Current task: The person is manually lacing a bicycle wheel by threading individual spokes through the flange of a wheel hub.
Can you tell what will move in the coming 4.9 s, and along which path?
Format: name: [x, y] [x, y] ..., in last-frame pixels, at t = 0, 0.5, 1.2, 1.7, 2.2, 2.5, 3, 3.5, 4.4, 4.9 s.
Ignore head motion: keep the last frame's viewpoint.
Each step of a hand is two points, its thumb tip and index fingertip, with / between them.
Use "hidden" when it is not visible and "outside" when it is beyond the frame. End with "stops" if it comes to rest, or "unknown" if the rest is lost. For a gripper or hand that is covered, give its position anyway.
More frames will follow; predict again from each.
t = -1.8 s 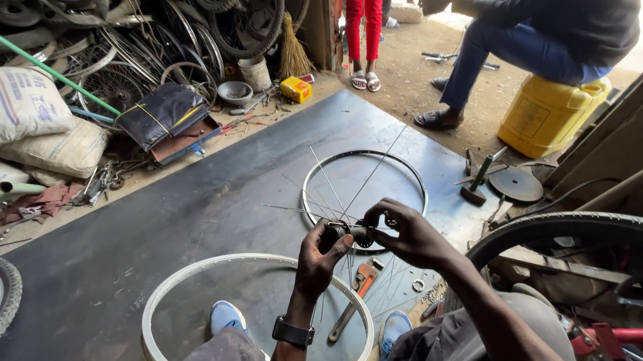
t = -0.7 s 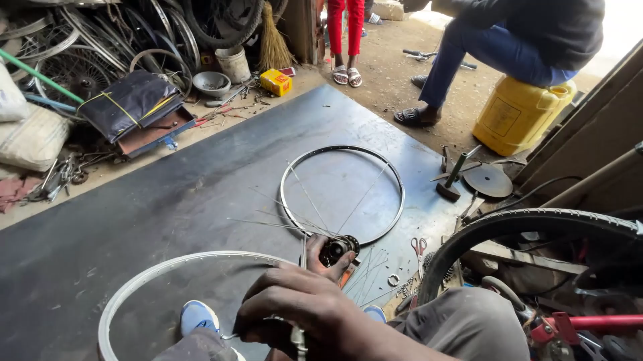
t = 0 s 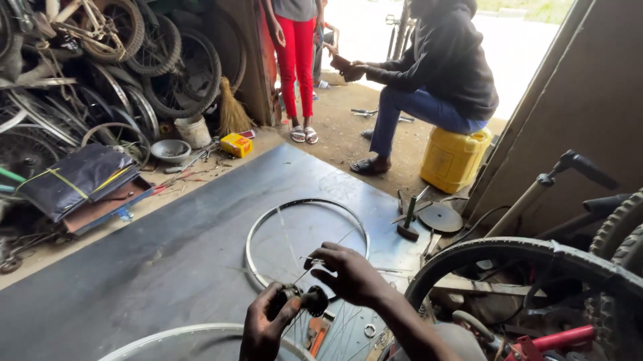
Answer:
black wheel hub with spokes: [301, 300] [294, 303] [302, 319] [315, 306] [308, 302] [288, 297] [278, 283] [312, 294] [283, 297] [301, 303]
bunch of loose metal spokes: [320, 265] [322, 271] [316, 283] [316, 281] [316, 280] [311, 304] [340, 294] [350, 289] [406, 245] [309, 276]
left hand: [298, 298]/[298, 300] [273, 300]/[287, 291] [280, 298]/[298, 309] [329, 314]/[320, 304] [328, 306]/[316, 302] [309, 298]/[291, 281] [299, 291]/[278, 277] [321, 314]/[312, 288] [260, 320]/[267, 281] [312, 315]/[307, 296]
right hand: [312, 271]/[307, 265] [308, 279]/[308, 274] [299, 287]/[293, 286] [304, 295]/[311, 298] [306, 290]/[307, 282] [298, 307]/[296, 296] [302, 260]/[299, 273] [314, 260]/[323, 268] [439, 192]/[428, 200] [292, 290]/[291, 279]

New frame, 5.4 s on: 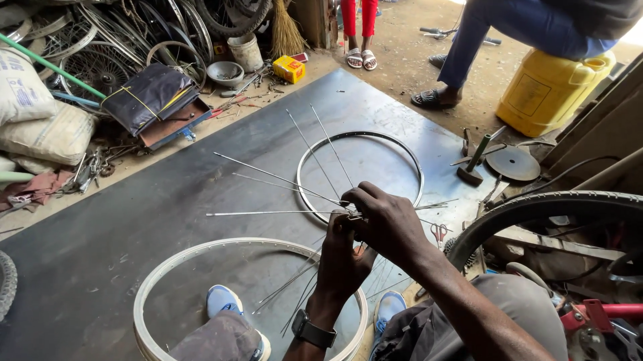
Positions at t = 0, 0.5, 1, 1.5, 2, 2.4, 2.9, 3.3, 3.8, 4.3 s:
black wheel hub with spokes: [355, 226] [355, 225] [367, 223] [346, 217] [338, 215] [321, 210] [355, 219] [374, 226] [372, 226] [376, 236]
bunch of loose metal spokes: [354, 215] [371, 259] [408, 198] [375, 240] [400, 213] [392, 249] [401, 221] [415, 216] [427, 209] [444, 205]
left hand: [375, 240]/[364, 224] [375, 236]/[360, 222] [386, 235]/[366, 211] [365, 225]/[345, 205] [360, 222]/[337, 208] [343, 216]/[317, 205] [372, 235]/[355, 218] [379, 245]/[371, 221] [384, 246]/[367, 220] [375, 255]/[365, 225]
right hand: [353, 219]/[349, 202] [351, 219]/[342, 194] [374, 181]/[373, 179] [367, 218]/[357, 219] [372, 195]/[363, 193] [351, 245]/[350, 253] [359, 206]/[357, 209] [374, 195]/[379, 203] [416, 165]/[410, 170] [471, 158]/[467, 158]

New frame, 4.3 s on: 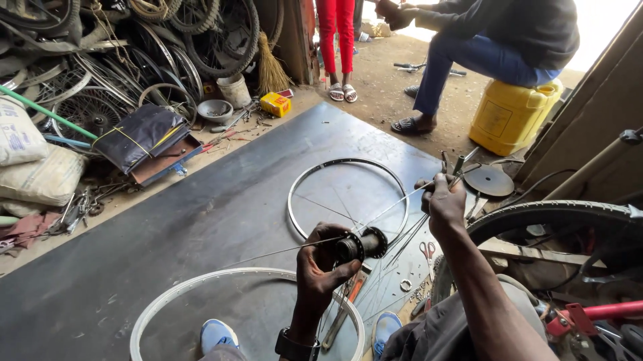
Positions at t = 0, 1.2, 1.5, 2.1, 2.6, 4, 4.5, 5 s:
black wheel hub with spokes: [360, 246] [287, 234] [326, 244] [330, 241] [334, 241] [331, 243] [319, 239] [319, 237]
bunch of loose metal spokes: [422, 219] [467, 248] [415, 211] [393, 234] [403, 225] [411, 209] [403, 214] [391, 226]
left hand: [360, 263]/[349, 237] [287, 250]/[274, 224] [322, 258]/[315, 232] [326, 257]/[317, 230] [333, 256]/[324, 230] [339, 249]/[326, 233] [325, 237]/[312, 235] [321, 236]/[311, 235]
right hand: [441, 175]/[438, 175] [415, 201]/[403, 208] [435, 153]/[426, 141] [390, 183]/[371, 181] [397, 178]/[375, 160] [428, 168]/[414, 155] [437, 169]/[431, 167] [428, 181]/[419, 179]

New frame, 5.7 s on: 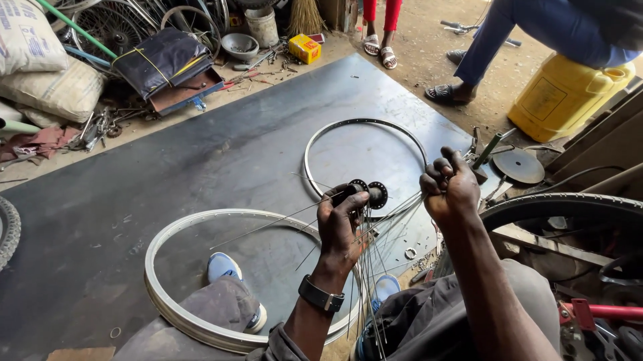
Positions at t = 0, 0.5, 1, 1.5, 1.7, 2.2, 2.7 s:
black wheel hub with spokes: [363, 195] [370, 198] [354, 196] [357, 195] [354, 194] [347, 191] [352, 183]
bunch of loose metal spokes: [420, 199] [427, 196] [416, 202] [433, 188] [423, 190] [418, 197] [461, 190]
left hand: [370, 192]/[354, 187] [377, 196]/[360, 189] [366, 194]/[346, 191] [360, 197]/[348, 197] [356, 193]/[345, 192] [352, 193]/[337, 193] [346, 194]/[334, 178]
right hand: [456, 152]/[448, 151] [474, 154]/[465, 151] [457, 159]/[445, 157] [484, 154]/[474, 155] [468, 161]/[455, 162] [452, 159]/[437, 166] [520, 135]/[499, 152]

